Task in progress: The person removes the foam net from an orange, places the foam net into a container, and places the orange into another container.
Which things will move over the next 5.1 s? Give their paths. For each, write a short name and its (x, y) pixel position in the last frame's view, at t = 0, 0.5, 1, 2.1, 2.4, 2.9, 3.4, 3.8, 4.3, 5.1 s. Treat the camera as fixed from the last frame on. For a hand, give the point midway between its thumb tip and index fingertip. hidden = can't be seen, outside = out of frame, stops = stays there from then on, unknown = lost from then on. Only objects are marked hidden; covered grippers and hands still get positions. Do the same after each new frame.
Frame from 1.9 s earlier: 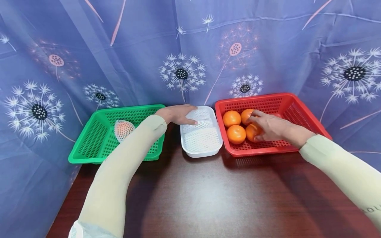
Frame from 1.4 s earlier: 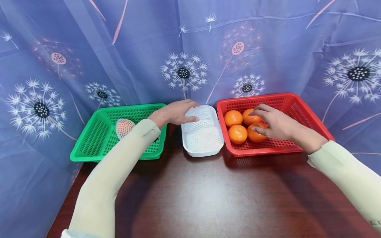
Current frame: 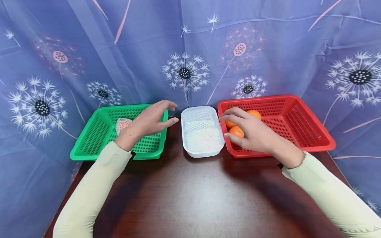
orange: (123, 126) (123, 126) (123, 126) (123, 126) (123, 126) (123, 126) (123, 126) (123, 126) (130, 131) (128, 130)
white foam net: (123, 126) (123, 126) (123, 126) (123, 126) (123, 126) (123, 126) (123, 126) (123, 126) (133, 131) (129, 129)
left hand: (179, 114) (167, 116) (151, 118) (131, 121) (129, 117) (124, 114) (126, 121) stops
right hand: (224, 128) (208, 131) (196, 136) (173, 147) (167, 151) (160, 154) (157, 153) (155, 153) (158, 154) (159, 153)

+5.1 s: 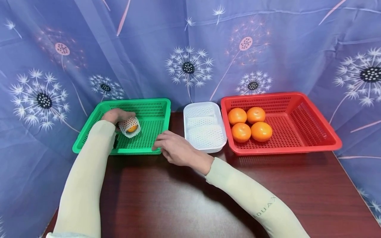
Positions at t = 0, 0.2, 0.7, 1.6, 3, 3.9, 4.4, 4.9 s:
orange: (130, 126) (130, 125) (130, 119) (134, 116) (145, 115) (155, 122) (162, 125) (170, 127)
white foam net: (129, 126) (129, 124) (129, 119) (133, 116) (145, 116) (155, 123) (162, 127) (169, 128)
left hand: (130, 115) (131, 115) (133, 112) (136, 110) (146, 110) (156, 116) (163, 121) (169, 123)
right hand: (161, 149) (160, 149) (160, 149) (160, 149) (161, 149) (160, 149) (160, 150) (169, 147)

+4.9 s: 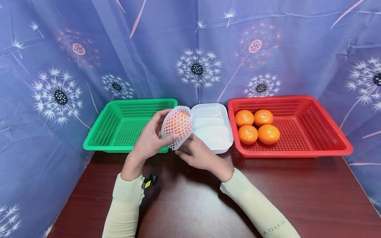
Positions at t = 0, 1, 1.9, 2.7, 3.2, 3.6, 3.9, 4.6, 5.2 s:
orange: (178, 126) (189, 137) (197, 142) (212, 155) (215, 154) (218, 154) (222, 155) (246, 149) (269, 140)
white foam net: (177, 127) (187, 137) (193, 143) (205, 155) (209, 153) (209, 154) (208, 152) (201, 144) (205, 127)
left hand: (178, 122) (191, 138) (196, 142) (206, 156) (200, 155) (199, 155) (198, 153) (189, 144) (193, 127)
right hand: (176, 145) (207, 135) (207, 146) (217, 160) (221, 157) (224, 157) (226, 156) (247, 151) (270, 142)

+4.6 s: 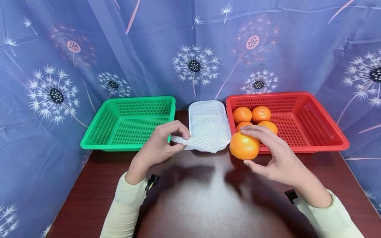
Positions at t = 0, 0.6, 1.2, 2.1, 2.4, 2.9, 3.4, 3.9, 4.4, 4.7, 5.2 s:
orange: (244, 145) (266, 136) (285, 116) (286, 106) (284, 105) (282, 108) (280, 110) (278, 113) stops
white foam net: (199, 141) (203, 125) (212, 117) (216, 113) (216, 115) (216, 120) stops
left hand: (187, 141) (191, 124) (204, 117) (208, 115) (207, 117) (208, 120) (209, 125) (212, 128) (215, 129) (214, 129) (210, 128)
right hand: (245, 148) (267, 139) (284, 118) (287, 106) (285, 106) (285, 108) (281, 111) stops

